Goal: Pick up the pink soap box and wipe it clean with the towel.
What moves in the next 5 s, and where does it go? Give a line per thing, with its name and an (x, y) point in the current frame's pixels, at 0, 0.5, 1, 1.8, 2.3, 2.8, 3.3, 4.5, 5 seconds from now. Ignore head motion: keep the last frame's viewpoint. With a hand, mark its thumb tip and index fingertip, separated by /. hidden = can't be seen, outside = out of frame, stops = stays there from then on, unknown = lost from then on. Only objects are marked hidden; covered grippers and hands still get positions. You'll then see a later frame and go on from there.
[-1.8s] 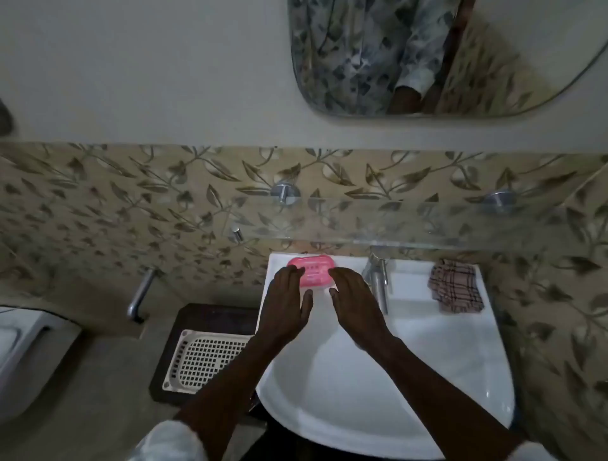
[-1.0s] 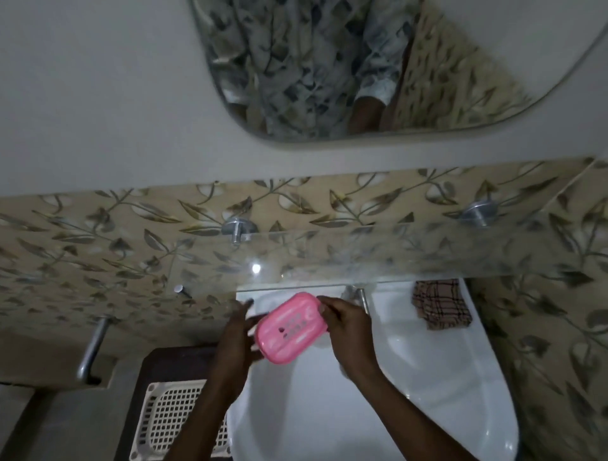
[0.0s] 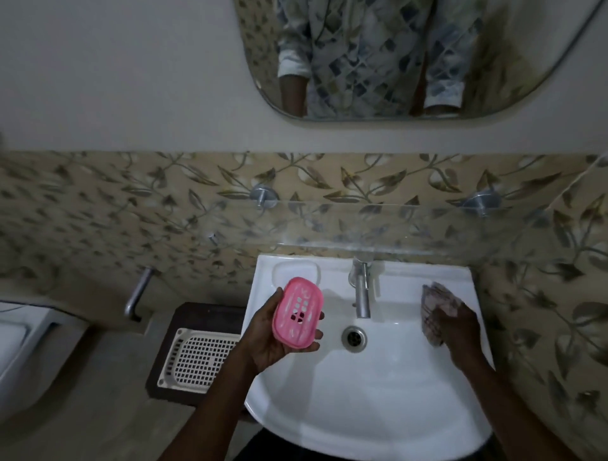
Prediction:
pink soap box: (297, 313) (293, 323) (308, 332) (324, 301) (322, 307) (316, 310) (316, 325) (323, 323) (319, 316)
checkered towel: (439, 311) (318, 352) (331, 343) (330, 341) (337, 340) (317, 337) (310, 343) (343, 301) (342, 337)
left hand: (287, 292)/(321, 311) (288, 298)/(314, 318) (310, 305)/(336, 323) (312, 281)/(333, 295) (316, 284)/(341, 302) (316, 292)/(343, 311) (326, 311)/(345, 324) (312, 297)/(335, 302) (314, 294)/(338, 298)
right hand: (439, 312)/(441, 296) (329, 364)/(314, 348) (347, 353)/(334, 337) (348, 348)/(337, 328) (352, 333)/(339, 328) (339, 333)/(315, 320) (325, 327)/(315, 322) (340, 312)/(344, 296) (344, 318)/(349, 319)

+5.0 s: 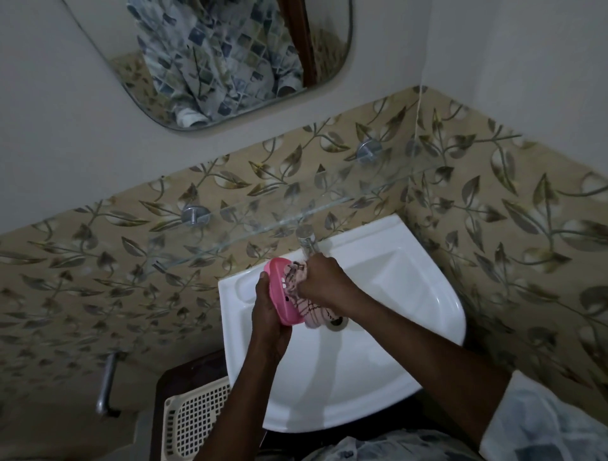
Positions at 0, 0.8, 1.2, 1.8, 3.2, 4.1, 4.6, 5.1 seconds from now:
pink soap box: (283, 292) (289, 287) (291, 299) (278, 289) (267, 287) (260, 287) (269, 281) (277, 287)
checkered towel: (306, 297) (285, 291) (293, 285) (299, 291) (315, 271) (282, 280) (290, 281) (305, 280)
left hand: (270, 273)/(293, 270) (273, 271)/(297, 270) (296, 271)/(313, 279) (273, 268)/(302, 273) (244, 272)/(279, 269) (254, 265)/(288, 265) (264, 258)/(295, 265) (266, 264)/(292, 271)
right hand: (302, 281)/(306, 278) (304, 291)/(285, 274) (307, 279)/(290, 270) (316, 291)/(290, 284) (317, 269)/(313, 250) (308, 309)/(273, 282) (300, 295)/(279, 290) (316, 280)/(294, 286)

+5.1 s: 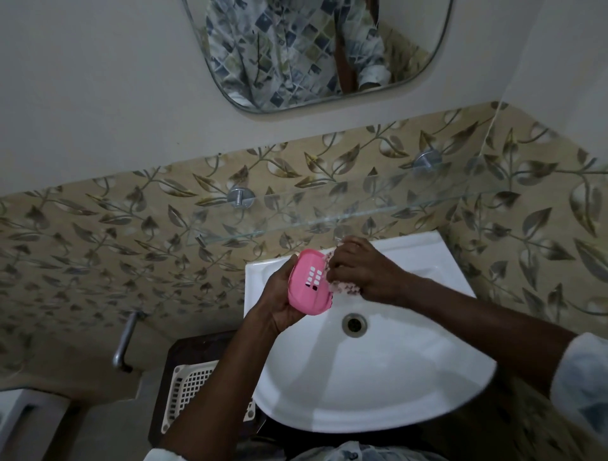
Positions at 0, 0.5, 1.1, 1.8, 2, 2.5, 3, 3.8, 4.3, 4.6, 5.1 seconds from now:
pink soap box: (311, 282) (316, 284) (304, 264) (298, 261) (294, 265) (303, 284) (305, 291) (320, 297) (320, 291) (317, 271) (324, 283)
checkered towel: (341, 281) (348, 278) (322, 290) (318, 285) (320, 301) (319, 276) (316, 282) (319, 280) (329, 270) (343, 317) (349, 271)
left hand: (304, 258)/(329, 269) (307, 258)/(332, 273) (292, 253)/(311, 256) (288, 254)/(316, 256) (283, 256)/(304, 253) (295, 262)/(310, 259) (293, 265)/(320, 269) (307, 270)/(331, 271) (317, 258)/(338, 267) (306, 258)/(316, 252) (308, 260)/(320, 259)
right hand: (352, 283)/(329, 284) (354, 268)/(336, 270) (316, 294)/(316, 290) (304, 267)/(306, 270) (299, 278)/(302, 282) (307, 254)/(309, 255) (313, 276)/(300, 271) (334, 284)/(313, 265) (338, 262)/(323, 249) (326, 297)/(332, 297) (342, 261)/(337, 262)

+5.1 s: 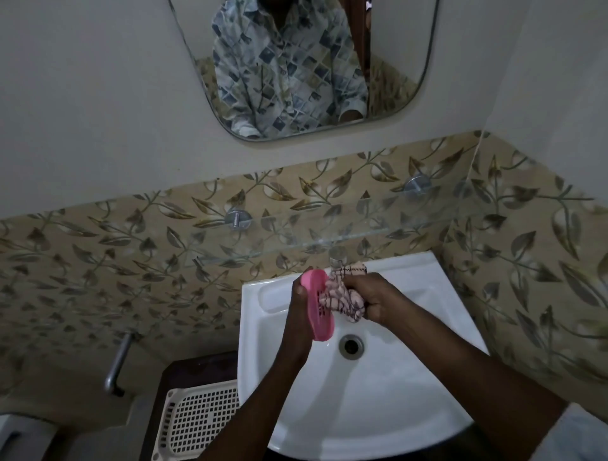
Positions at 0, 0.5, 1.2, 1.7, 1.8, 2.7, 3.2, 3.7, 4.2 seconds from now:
pink soap box: (318, 305) (307, 318) (307, 306) (313, 313) (308, 308) (302, 309) (314, 312) (320, 312) (311, 299)
checkered towel: (342, 293) (322, 347) (326, 334) (312, 291) (317, 292) (319, 315) (313, 278) (342, 296) (318, 332)
left hand: (302, 282)/(314, 280) (314, 294)/(331, 314) (292, 288)/(314, 293) (294, 295)/(315, 292) (290, 294)/(312, 291) (288, 294)/(313, 294) (294, 293)/(318, 293) (301, 295)/(321, 296) (295, 293)/(321, 298)
right hand: (336, 282)/(330, 284) (320, 331)/(303, 329) (318, 312)/(327, 304) (312, 276)/(318, 278) (317, 279)/(323, 282) (319, 293)/(322, 285) (325, 291)/(310, 272) (338, 286)/(332, 278) (345, 352)/(313, 323)

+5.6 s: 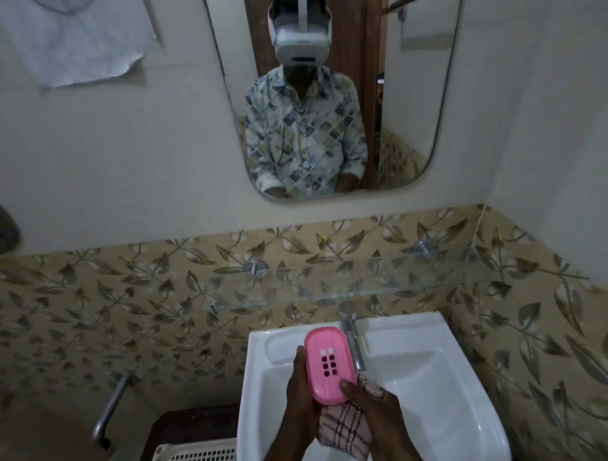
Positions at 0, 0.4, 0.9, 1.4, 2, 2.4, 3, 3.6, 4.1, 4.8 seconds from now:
pink soap box: (331, 365) (328, 359) (297, 352) (299, 353) (303, 355) (310, 359) (308, 350) (310, 344) (309, 343) (311, 359)
checkered towel: (347, 422) (356, 400) (360, 397) (334, 322) (324, 354) (328, 369) (342, 362) (322, 369) (324, 373) (350, 358)
left hand: (307, 348)/(326, 350) (343, 353)/(306, 344) (288, 335)/(307, 341) (291, 332)/(321, 340) (298, 327)/(324, 337) (303, 334)/(328, 342) (298, 331)/(321, 335) (296, 329)/(319, 332) (296, 325)/(318, 331) (299, 331)/(324, 345)
right hand: (337, 389)/(339, 381) (340, 378)/(345, 381) (356, 393)/(353, 374) (334, 332)/(330, 320) (343, 361)/(321, 353) (338, 369)/(322, 372) (334, 379)/(321, 376) (332, 371)/(319, 360) (335, 366)/(324, 366) (349, 364)/(338, 357)

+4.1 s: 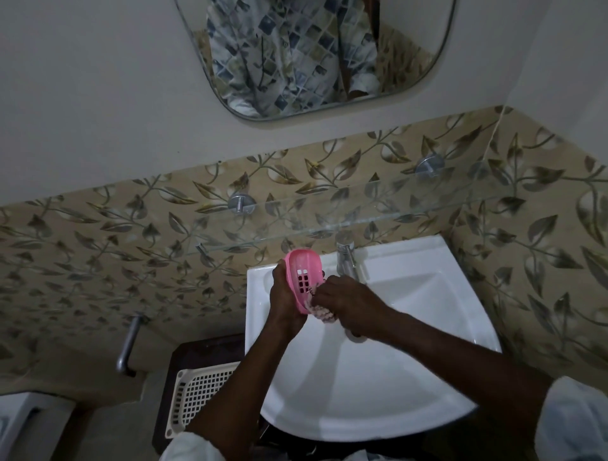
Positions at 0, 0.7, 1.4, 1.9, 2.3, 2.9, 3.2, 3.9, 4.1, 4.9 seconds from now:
pink soap box: (305, 279) (307, 295) (308, 295) (301, 290) (300, 289) (309, 310) (310, 322) (315, 308) (317, 298) (318, 305)
checkered towel: (321, 307) (346, 292) (327, 285) (314, 302) (323, 310) (339, 308) (337, 320) (329, 327) (334, 303) (336, 301)
left hand: (289, 263)/(314, 268) (293, 270)/(320, 281) (298, 267)/(323, 278) (287, 269)/(313, 276) (284, 280)/(316, 279) (309, 288)/(338, 297) (315, 299)/(336, 304) (309, 291)/(329, 293) (308, 282)/(324, 283) (310, 283)/(329, 288)
right hand: (332, 300)/(321, 300) (346, 298)/(334, 291) (341, 288)/(324, 277) (332, 303)/(312, 295) (304, 314)/(303, 311) (347, 312)/(333, 304) (347, 321)/(330, 313) (342, 325)/(326, 317) (343, 323)/(324, 307) (337, 296)/(333, 294)

